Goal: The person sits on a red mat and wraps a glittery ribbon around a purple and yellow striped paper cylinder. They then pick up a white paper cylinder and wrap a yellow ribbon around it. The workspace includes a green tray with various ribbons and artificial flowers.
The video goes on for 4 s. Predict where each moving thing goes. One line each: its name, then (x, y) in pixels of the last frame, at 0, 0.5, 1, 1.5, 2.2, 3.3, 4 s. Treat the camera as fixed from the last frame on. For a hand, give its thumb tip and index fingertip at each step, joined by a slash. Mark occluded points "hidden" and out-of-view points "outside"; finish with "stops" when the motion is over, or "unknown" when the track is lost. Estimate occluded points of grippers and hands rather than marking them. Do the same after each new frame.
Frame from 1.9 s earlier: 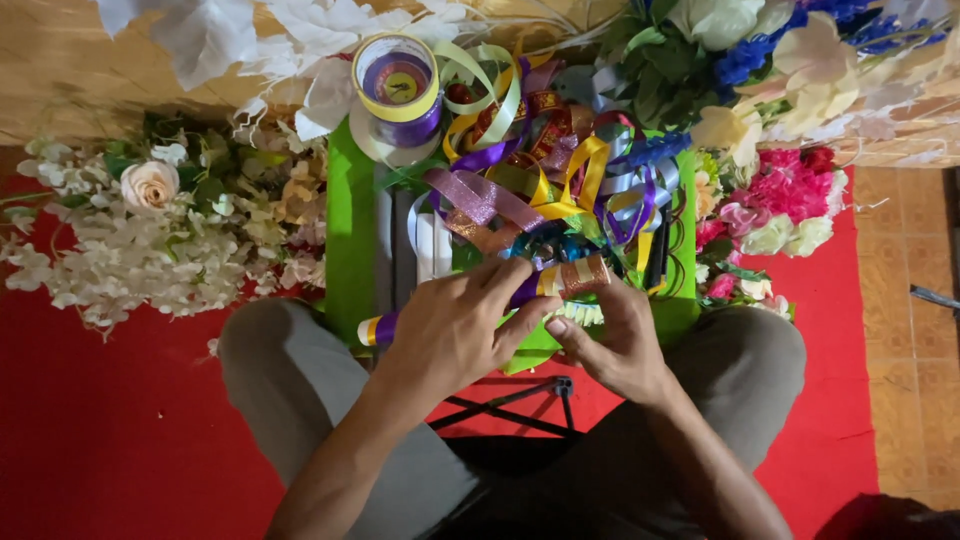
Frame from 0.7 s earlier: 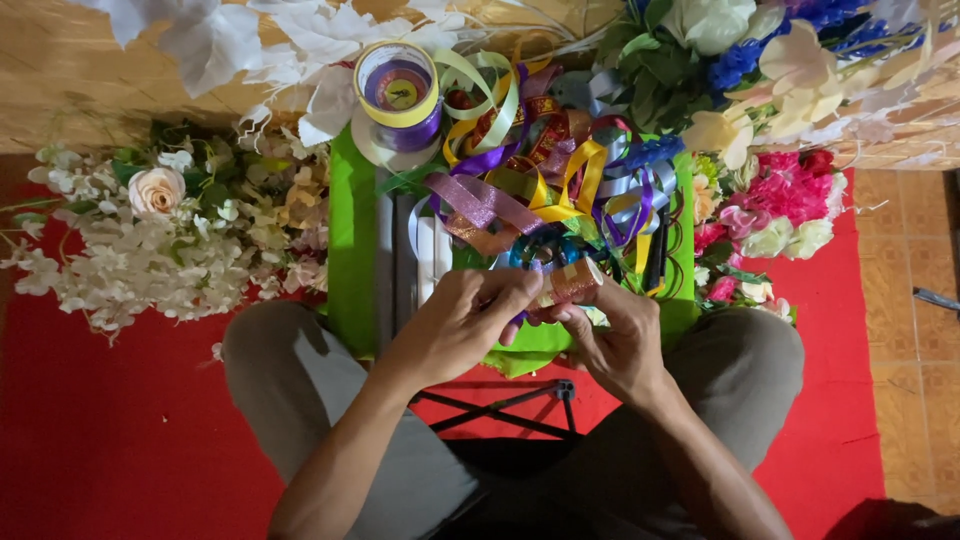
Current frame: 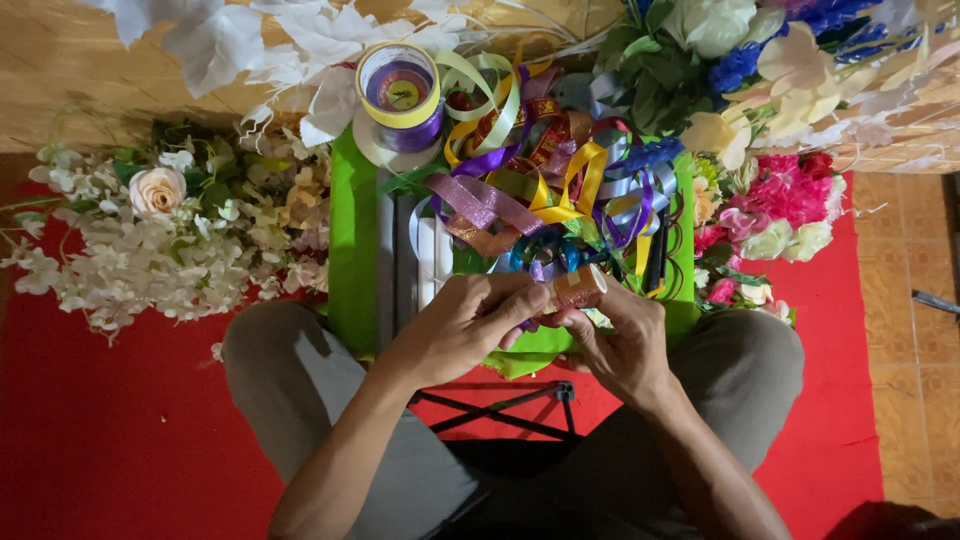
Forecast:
purple and yellow striped paper cylinder: (519, 310) (518, 310) (511, 315) (501, 343) (505, 347) (500, 324) (513, 312)
short copper glitter ribbon: (576, 288) (576, 289) (580, 295) (598, 334) (570, 290) (575, 329) (570, 301)
left hand: (537, 294)/(528, 339) (542, 302)/(537, 342) (547, 312)/(529, 346) (566, 345)/(522, 360) (572, 356)/(507, 367) (503, 328)/(546, 277) (539, 306)/(545, 260)
right hand: (556, 313)/(555, 312) (552, 309)/(550, 307) (564, 304)/(563, 301) (583, 314)/(564, 300) (581, 316)/(561, 254) (583, 374)/(569, 359) (592, 363)/(577, 341)

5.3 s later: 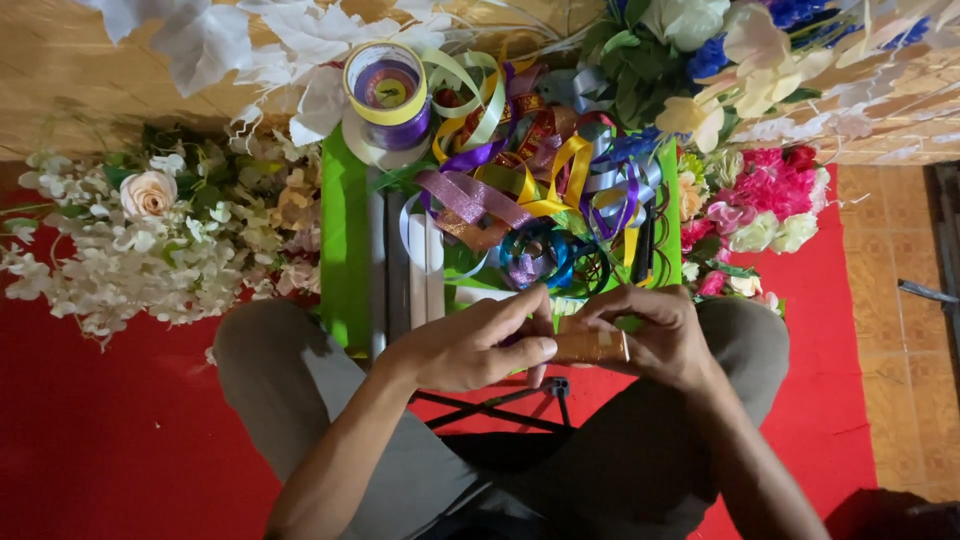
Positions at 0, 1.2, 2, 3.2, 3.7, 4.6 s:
purple and yellow striped paper cylinder: (507, 348) (505, 344) (496, 326) (523, 324) (529, 311) (487, 292)
short copper glitter ribbon: (586, 347) (583, 345) hidden (581, 275) (575, 270) (519, 231)
left hand: (545, 353)/(560, 340) (544, 354)/(534, 332) (539, 340)/(538, 309) (561, 300)/(555, 296) (565, 297)/(553, 284) (516, 256)/(516, 251)
right hand: (573, 333)/(573, 319) (576, 367)/(550, 312) (566, 341)/(554, 328) (579, 332)/(587, 323) (576, 289)/(573, 283) (548, 308)/(549, 299)

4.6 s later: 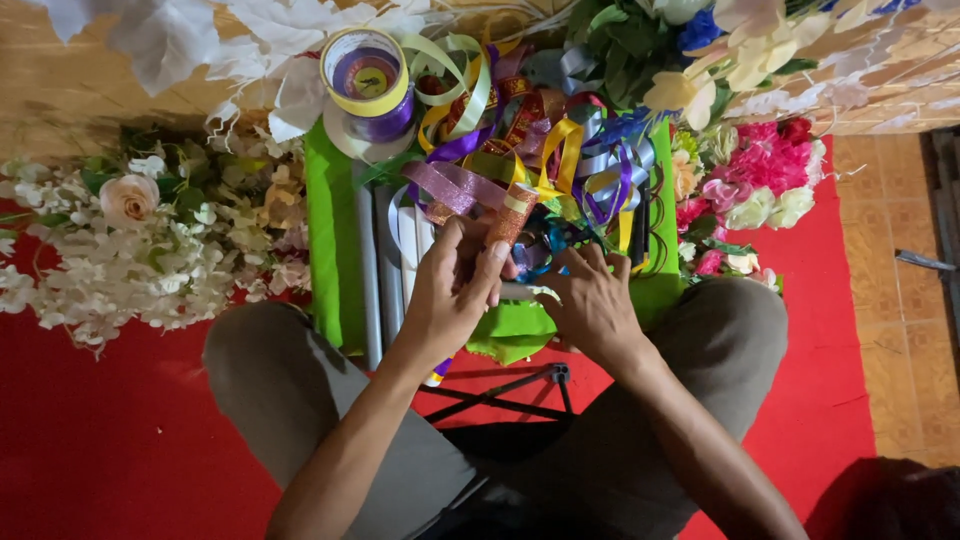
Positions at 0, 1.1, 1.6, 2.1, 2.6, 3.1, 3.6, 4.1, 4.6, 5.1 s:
purple and yellow striped paper cylinder: (478, 287) (481, 287) (499, 288) (499, 286) (502, 286) (504, 285) (504, 285) (504, 281) (511, 282) (519, 284)
short copper glitter ribbon: (509, 222) (515, 221) (528, 227) (530, 231) (533, 231) (534, 229) (533, 227) (528, 231) (527, 237) (538, 246)
left hand: (506, 249)/(506, 243) (508, 251)/(510, 243) (518, 261)/(521, 246) (518, 266)/(525, 254) (532, 268)/(527, 257) (531, 268)/(526, 260) (521, 268)/(526, 262) (516, 255)/(517, 262) (510, 259)/(513, 268) (516, 269)/(519, 278)
right hand: (543, 297)/(545, 288) (538, 295)/(546, 293) (550, 255)/(553, 261) (540, 250)/(544, 259) (535, 253)/(539, 257) (534, 256)/(540, 259) (536, 253)/(543, 256) (521, 264)/(524, 270) (522, 267)/(539, 251) (520, 281)/(528, 260)

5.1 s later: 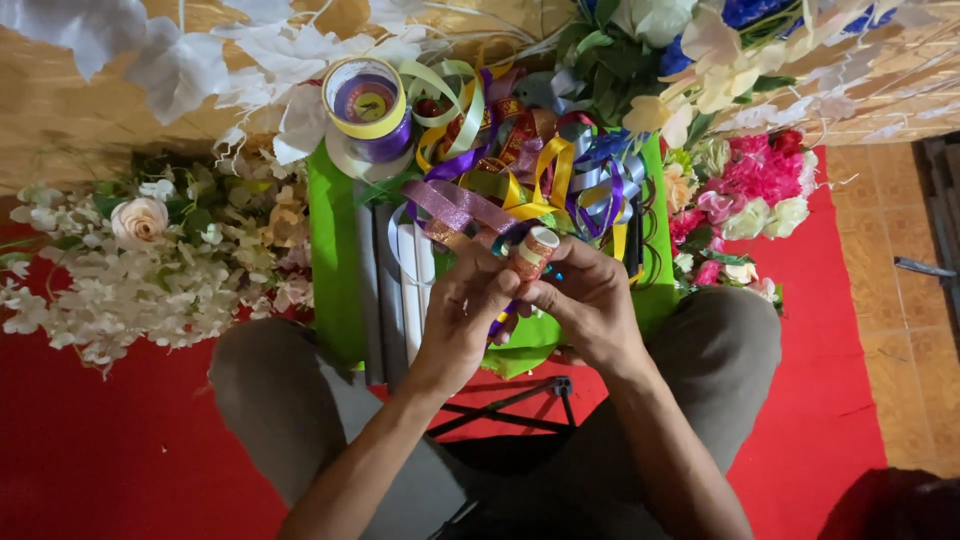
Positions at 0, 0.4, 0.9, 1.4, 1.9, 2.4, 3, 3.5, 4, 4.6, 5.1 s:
short copper glitter ribbon: (530, 258) (536, 267) (543, 274) (538, 270) (544, 268) (542, 265) (544, 266) (544, 265) (541, 266) (550, 276) (557, 280)
left hand: (508, 281)/(512, 289) (515, 289)/(520, 292) (518, 294)/(522, 292) (514, 289)/(522, 289) (518, 293)/(523, 293) (520, 286)/(526, 286) (522, 286)/(526, 289) (518, 284)/(523, 289) (518, 287)/(526, 294) (528, 294)/(534, 289) (529, 291)/(536, 279)
right hand: (513, 292)/(521, 272) (527, 293)/(531, 283) (525, 305)/(532, 289) (529, 295)/(530, 293) (523, 322)/(530, 288) (529, 294)/(533, 282) (533, 290)/(530, 279) (529, 297)/(530, 282) (529, 296)/(534, 286) (559, 316)/(534, 260) (584, 271)/(557, 248)

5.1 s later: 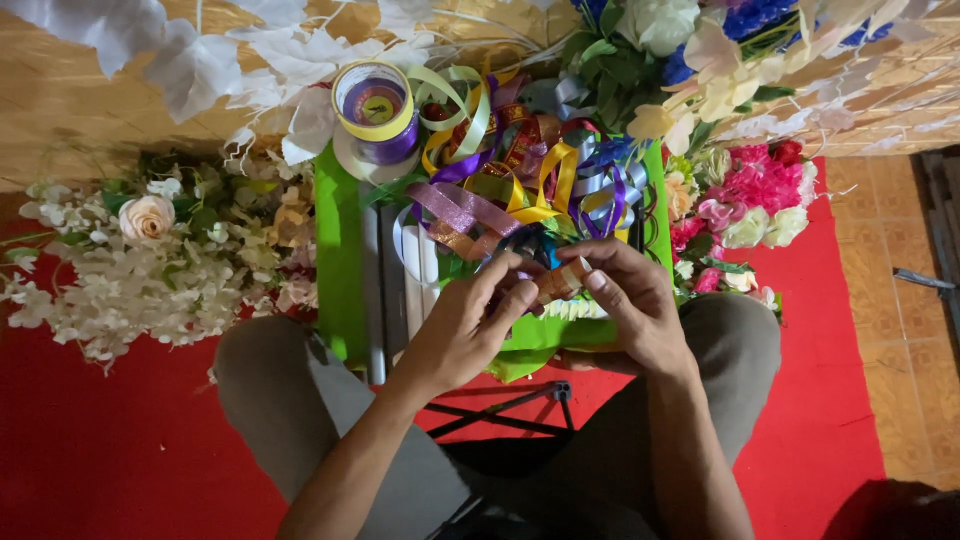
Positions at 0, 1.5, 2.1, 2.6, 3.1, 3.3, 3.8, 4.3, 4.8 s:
purple and yellow striped paper cylinder: (510, 307) (498, 216) (358, 239) (339, 239) (351, 240) (375, 245) (437, 254) (444, 259) (455, 258)
short copper glitter ribbon: (561, 280) (587, 234) (425, 312) (402, 309) (401, 314) (411, 321) (439, 333) hidden hidden
long copper glitter ribbon: (456, 241) (456, 241) (456, 241) (456, 241) (522, 169) (555, 169) (496, 190) (495, 227) (518, 191)
pink glitter ribbon: (466, 207) (466, 207) (466, 207) (466, 207) (466, 212) (480, 206) (413, 207) stops
yellow satin ribbon: (552, 183) (552, 183) (552, 183) (552, 183) (496, 189) (499, 187) (546, 190) stops
left hand: (533, 289)/(540, 279) (355, 253)/(348, 230) (313, 204)/(345, 199) (300, 201)/(327, 198) (328, 200)/(352, 202) (376, 203)/(383, 210) (473, 230)/(469, 206) (494, 245)/(482, 217) (489, 252)/(473, 227)
right hand: (587, 272)/(561, 249) (621, 239)/(598, 226) (497, 330)/(487, 297) (504, 266)/(497, 253) (564, 185)/(564, 180) (585, 175)/(583, 174) (537, 211)/(519, 195) (539, 257)/(505, 237) (557, 158)/(552, 153)

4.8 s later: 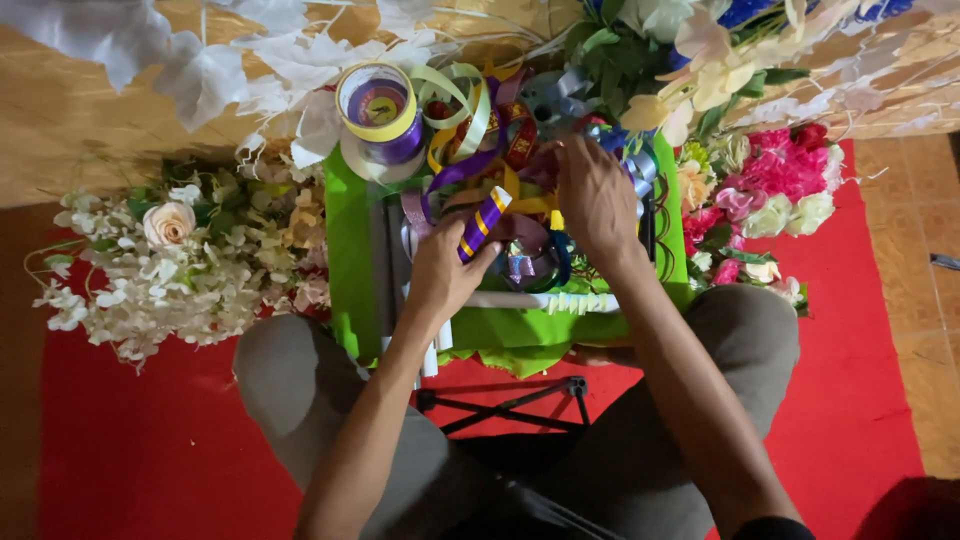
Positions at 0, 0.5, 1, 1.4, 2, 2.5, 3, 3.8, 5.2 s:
purple and yellow striped paper cylinder: (462, 256) (462, 258) (454, 243) (433, 241) (427, 245) (420, 244) (399, 244) (458, 255) (456, 240)
long copper glitter ribbon: (520, 187) (545, 148) (568, 128) (554, 172) hidden hidden hidden hidden (567, 221)
pink glitter ribbon: (518, 233) (518, 213) (520, 216) (524, 217) (493, 224) (470, 229) (550, 147) (535, 104) (544, 130)
yellow satin ribbon: (533, 199) (522, 193) (485, 199) (485, 208) (467, 186) (477, 203) (503, 158) (528, 193) (521, 203)
left hand: (496, 249)/(479, 224) (500, 244)/(484, 224) (485, 232)/(478, 231) (476, 218)/(447, 187) (459, 225)/(409, 161) (449, 210)/(400, 180) (421, 205)/(396, 178) (501, 241)/(495, 224) (490, 229)/(474, 198)
right hand: (561, 153)/(556, 148) (568, 125)/(563, 109) (617, 114)/(600, 105) (561, 194)/(593, 145) (486, 224)/(485, 209) (491, 187)/(499, 175) (554, 138)/(554, 114) (551, 174)/(536, 136) (574, 216)/(572, 213)

